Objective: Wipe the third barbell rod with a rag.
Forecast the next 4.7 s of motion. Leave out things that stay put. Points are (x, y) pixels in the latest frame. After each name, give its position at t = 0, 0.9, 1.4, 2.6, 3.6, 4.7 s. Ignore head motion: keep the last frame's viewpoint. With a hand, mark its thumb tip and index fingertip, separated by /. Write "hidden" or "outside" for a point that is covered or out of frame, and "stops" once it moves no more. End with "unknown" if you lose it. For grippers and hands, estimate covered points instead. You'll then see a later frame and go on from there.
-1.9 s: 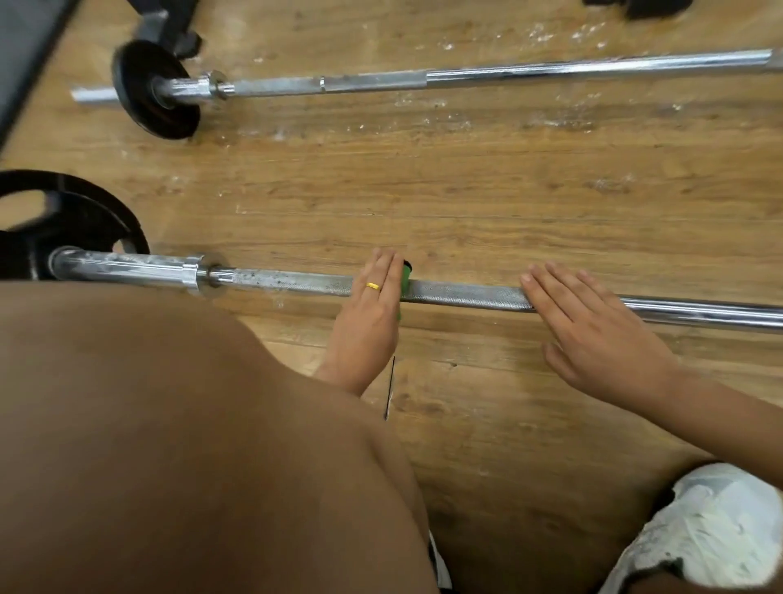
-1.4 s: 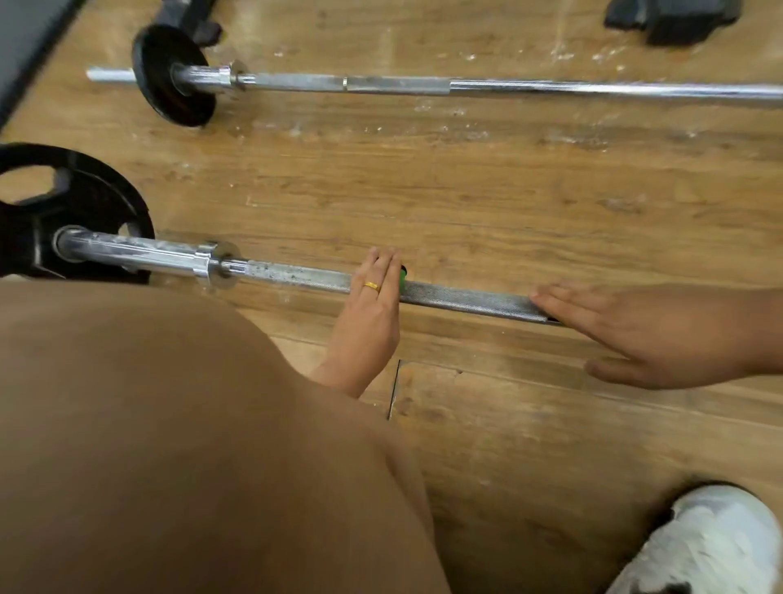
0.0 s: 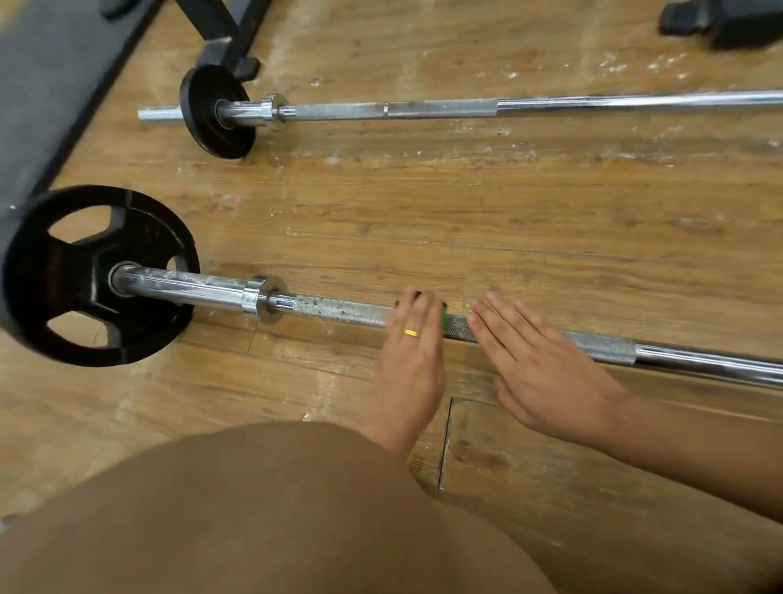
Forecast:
barbell with large black cut-out plate: (458, 327) (456, 328) (452, 327) (463, 375) (437, 391) (449, 319)
green and black scrubber: (440, 316) (439, 318) (425, 320) (440, 351) (402, 365) (421, 299)
left hand: (421, 336)/(430, 296) (412, 337)/(426, 298) (411, 342)/(413, 302) (441, 395)/(452, 348) (383, 391)/(390, 350) (397, 321)/(412, 280)
right hand: (494, 371)/(478, 309) (503, 373)/(481, 310) (493, 383)/(480, 313) (491, 434)/(473, 365) (500, 452)/(470, 385) (509, 374)/(484, 306)

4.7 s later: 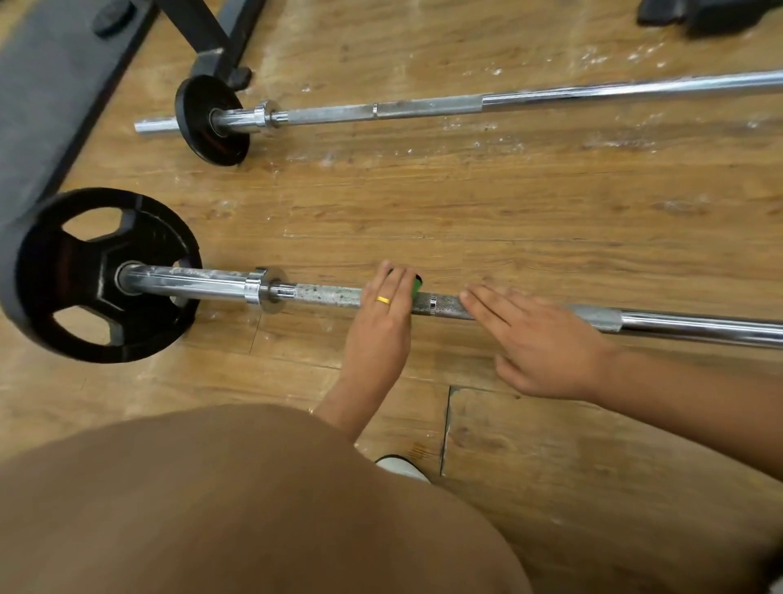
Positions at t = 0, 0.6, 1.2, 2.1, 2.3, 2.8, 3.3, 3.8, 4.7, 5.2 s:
barbell with large black cut-out plate: (443, 306) (454, 270) (469, 247) (473, 214) (484, 209) (464, 216) (468, 236) (443, 261) (425, 295) (423, 319)
green and black scrubber: (415, 289) (429, 254) (445, 232) (450, 200) (470, 199) (432, 195) (440, 224) (416, 250) (368, 276) (348, 297)
left hand: (393, 312)/(405, 271) (411, 285)/(430, 243) (416, 256)/(431, 211) (423, 225)/(445, 183) (439, 226)/(467, 178) (411, 215)/(423, 182) (436, 236)/(434, 208) (403, 273)/(410, 236) (355, 290)/(358, 261) (336, 315)/(336, 285)
right hand: (503, 356)/(476, 292) (494, 309)/(472, 248) (501, 249)/(509, 208) (500, 201)/(515, 169) (502, 196)/(516, 167) (500, 202)/(513, 174) (501, 228)/(512, 194) (461, 264)/(463, 223) (454, 326)/(455, 275) (453, 358)/(451, 299)

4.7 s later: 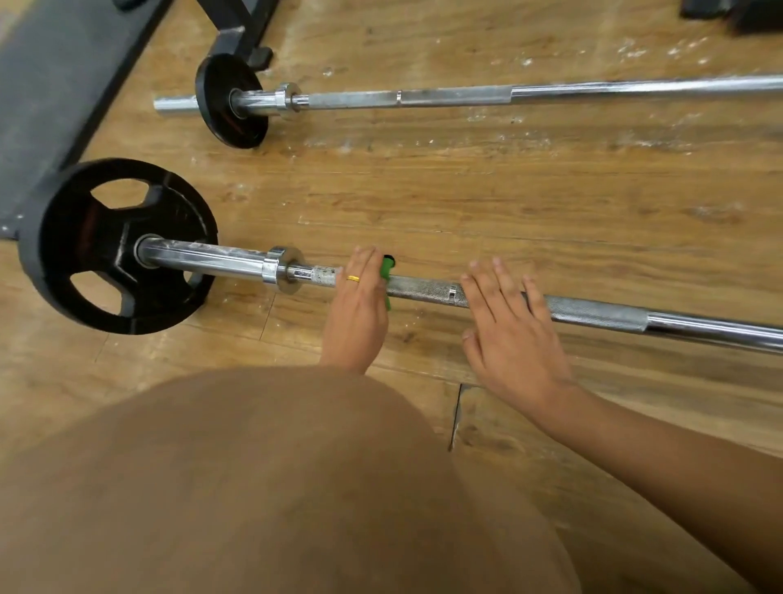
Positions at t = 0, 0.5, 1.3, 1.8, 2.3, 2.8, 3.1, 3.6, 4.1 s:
barbell with large black cut-out plate: (443, 293) (440, 317) (435, 335) (437, 327) (441, 305) (447, 284) (450, 272) (453, 255) (422, 237)
green and black scrubber: (385, 269) (364, 290) (371, 308) (395, 309) (374, 280) (400, 263) (376, 250) (404, 240) (363, 224)
left hand: (372, 283)/(376, 253) (351, 308)/(352, 277) (351, 325)/(363, 289) (377, 329)/(391, 297) (351, 300)/(365, 264) (379, 291)/(392, 250) (361, 276)/(372, 238) (383, 269)/(398, 230) (346, 249)/(358, 209)
right hand: (472, 326)/(475, 273) (468, 358)/(470, 298) (469, 381)/(465, 318) (472, 375)/(467, 309) (477, 353)/(473, 284) (478, 327)/(475, 257) (482, 308)/(478, 241) (474, 284)/(484, 223) (444, 270)/(438, 212)

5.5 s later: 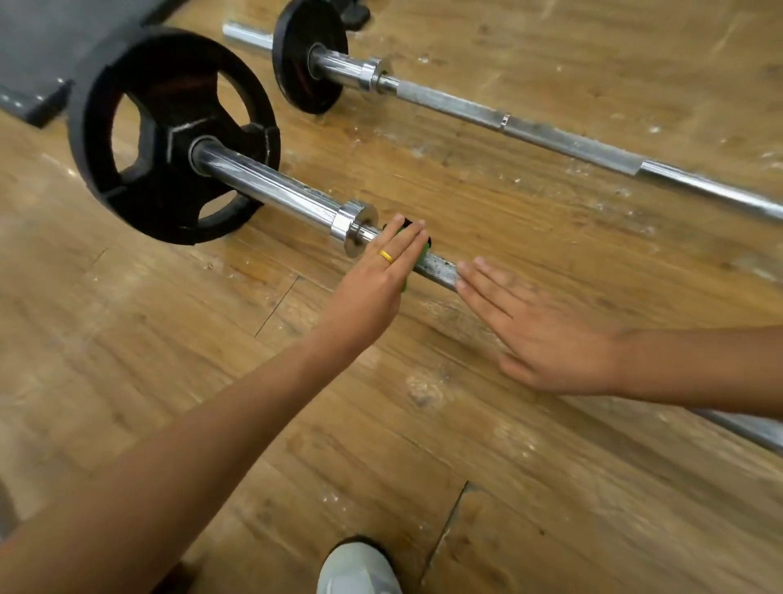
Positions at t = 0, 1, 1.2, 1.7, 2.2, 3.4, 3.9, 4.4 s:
barbell with large black cut-out plate: (447, 274) (459, 261) (467, 255) (473, 235) (466, 238) (428, 296) (417, 320) (402, 344)
green and black scrubber: (421, 244) (435, 230) (456, 231) (451, 212) (426, 208) (379, 257) (382, 284) (377, 312)
left hand: (380, 271)/(415, 231) (401, 264)/(434, 225) (414, 256)/(448, 221) (414, 242)/(445, 192) (394, 243)/(417, 188) (359, 274)/(369, 232) (365, 301)/(371, 261) (349, 336)/(367, 293)
right hand: (491, 348)/(464, 273) (491, 318)/(471, 256) (493, 312)/(476, 248) (504, 296)/(488, 228) (505, 309)/(486, 236) (459, 389)/(446, 304) (444, 425)/(430, 333) (437, 449)/(419, 365)

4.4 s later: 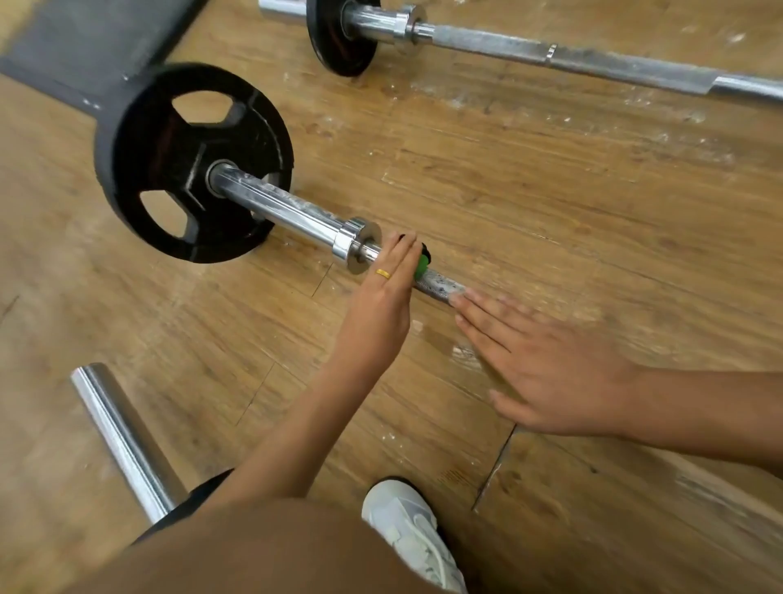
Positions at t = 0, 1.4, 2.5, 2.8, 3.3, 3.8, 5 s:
barbell with large black cut-out plate: (445, 289) (400, 261) (430, 220) (439, 208) (451, 196) (451, 192) (405, 252)
green and black scrubber: (421, 261) (362, 222) (402, 178) (404, 171) (415, 151) (404, 152) (374, 207)
left hand: (395, 285)/(410, 244) (347, 247)/(353, 202) (380, 199)/(391, 153) (381, 193)/(392, 145) (390, 174)/(405, 123) (386, 181)/(388, 129) (365, 214)/(373, 192)
right hand: (482, 385)/(463, 308) (427, 317)/(418, 257) (451, 273)/(445, 198) (461, 256)/(454, 184) (472, 237)/(464, 171) (472, 243)/(467, 168) (433, 308)/(423, 243)

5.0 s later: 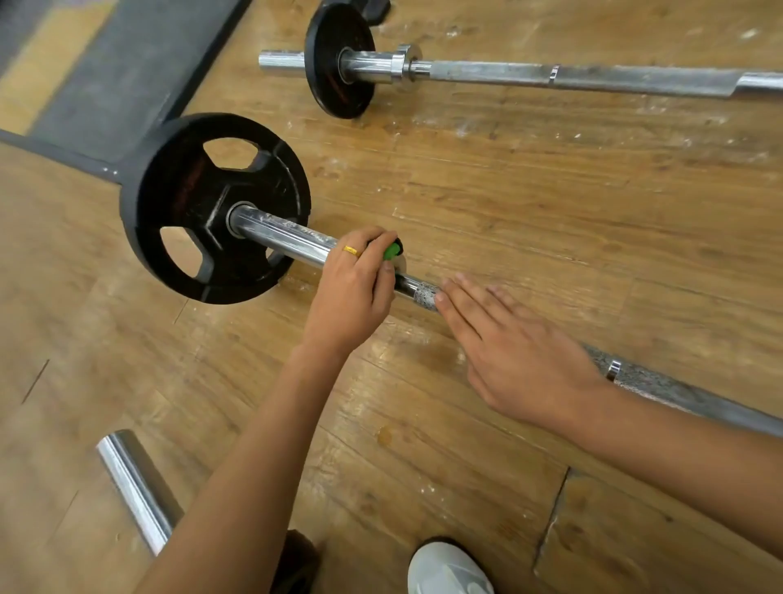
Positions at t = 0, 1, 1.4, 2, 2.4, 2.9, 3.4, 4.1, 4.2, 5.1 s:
barbell with large black cut-out plate: (428, 295) (392, 361) (392, 356) (419, 309) (471, 301) (480, 280) (503, 263) (516, 256) (518, 254) (527, 237)
green and black scrubber: (390, 250) (340, 304) (319, 296) (339, 255) (344, 235) (360, 217) (365, 201) (364, 193) (377, 195) (370, 179)
left hand: (382, 258)/(388, 235) (330, 312)/(338, 288) (308, 309)/(317, 283) (327, 272)/(336, 240) (329, 249)/(338, 220) (345, 229)/(354, 202) (351, 213)/(363, 190) (349, 210)/(356, 177) (361, 211)/(370, 176) (355, 194)/(361, 157)
right hand: (464, 351)/(446, 285) (431, 427)/(415, 359) (435, 422)/(414, 355) (445, 364)/(430, 300) (357, 268)/(370, 226) (375, 246)/(391, 198) (385, 230)/(397, 183) (388, 219)/(402, 175) (390, 216)/(403, 172) (398, 197)/(415, 158)

